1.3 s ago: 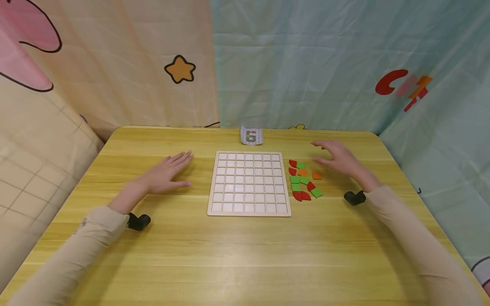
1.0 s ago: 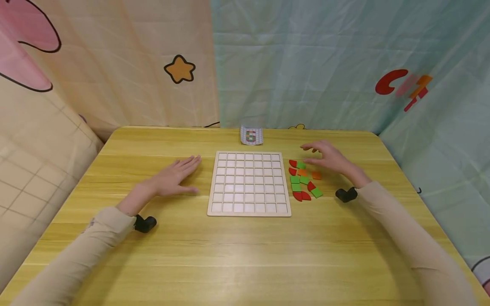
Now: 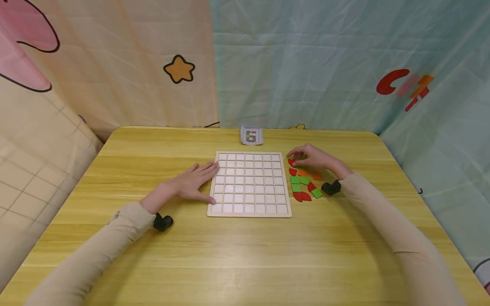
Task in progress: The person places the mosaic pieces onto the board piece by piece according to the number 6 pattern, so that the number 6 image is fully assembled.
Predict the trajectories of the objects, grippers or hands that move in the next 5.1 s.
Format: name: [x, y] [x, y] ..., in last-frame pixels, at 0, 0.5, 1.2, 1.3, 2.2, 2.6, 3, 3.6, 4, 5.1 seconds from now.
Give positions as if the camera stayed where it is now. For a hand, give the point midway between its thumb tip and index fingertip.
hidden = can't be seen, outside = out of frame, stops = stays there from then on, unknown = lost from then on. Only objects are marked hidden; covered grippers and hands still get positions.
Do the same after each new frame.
red quarter-circle mosaic piece: [292, 162] [292, 162] [291, 163] [291, 163] [290, 161] [285, 161] [273, 160] [257, 161] [249, 161] [241, 164]
right hand: [289, 161] [289, 162] [291, 163] [292, 164] [291, 162] [285, 162] [273, 162] [258, 162] [249, 163] [241, 164]

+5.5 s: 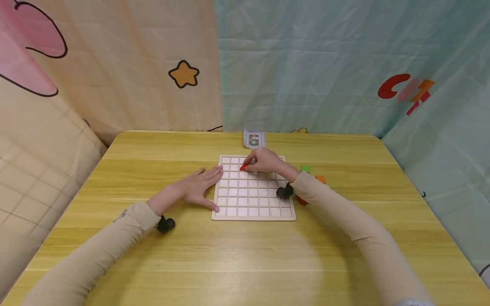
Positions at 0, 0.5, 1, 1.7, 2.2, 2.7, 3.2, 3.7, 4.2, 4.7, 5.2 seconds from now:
orange square mosaic piece: [321, 179] [321, 179] [321, 179] [321, 179] [321, 179] [321, 179] [321, 179] [321, 178] [320, 177] [310, 171] [294, 166]
right hand: [243, 168] [243, 169] [254, 158] [290, 157] [312, 162] [323, 171] [321, 179] [322, 180] [322, 180] [309, 174] [293, 168]

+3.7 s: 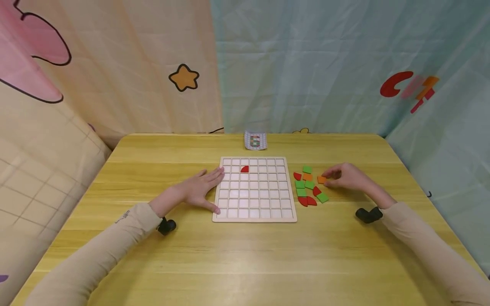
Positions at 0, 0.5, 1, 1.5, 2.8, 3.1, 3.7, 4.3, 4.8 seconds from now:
orange square mosaic piece: [322, 179] [322, 178] [311, 172] [295, 167] [262, 166] [258, 167] [253, 169] stops
right hand: [323, 181] [324, 180] [311, 175] [294, 170] [261, 168] [256, 168] [253, 170] [253, 170] [263, 164]

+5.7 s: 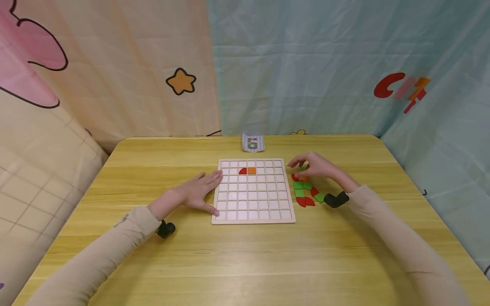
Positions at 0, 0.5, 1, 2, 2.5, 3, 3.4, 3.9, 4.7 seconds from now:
red quarter-circle mosaic piece: [295, 177] [295, 177] [296, 176] [296, 173] [296, 172] [291, 168] [283, 167] [272, 166] [261, 169]
right hand: [291, 171] [294, 176] [294, 176] [294, 176] [293, 174] [287, 171] [279, 169] [268, 169] [258, 172]

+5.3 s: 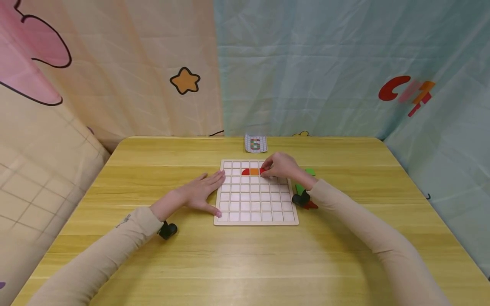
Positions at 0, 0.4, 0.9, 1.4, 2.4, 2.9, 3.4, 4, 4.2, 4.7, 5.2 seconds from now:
green square mosaic piece: [310, 172] [310, 172] [310, 172] [310, 172] [310, 172] [310, 172] [311, 172] [311, 171] [310, 167] [303, 165] [290, 166]
right hand: [260, 174] [260, 174] [265, 169] [279, 166] [311, 169] [312, 171] [312, 173] [312, 172] [311, 170] [303, 168] [291, 169]

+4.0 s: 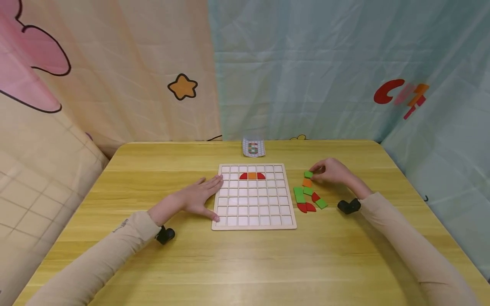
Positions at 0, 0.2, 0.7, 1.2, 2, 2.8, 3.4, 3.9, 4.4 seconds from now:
green square mosaic piece: [309, 174] [307, 171] [300, 169] [288, 169] [269, 171] [254, 177] [246, 181] stops
right hand: [309, 176] [309, 173] [301, 171] [288, 172] [270, 174] [254, 178] [246, 182] [245, 184] [243, 185]

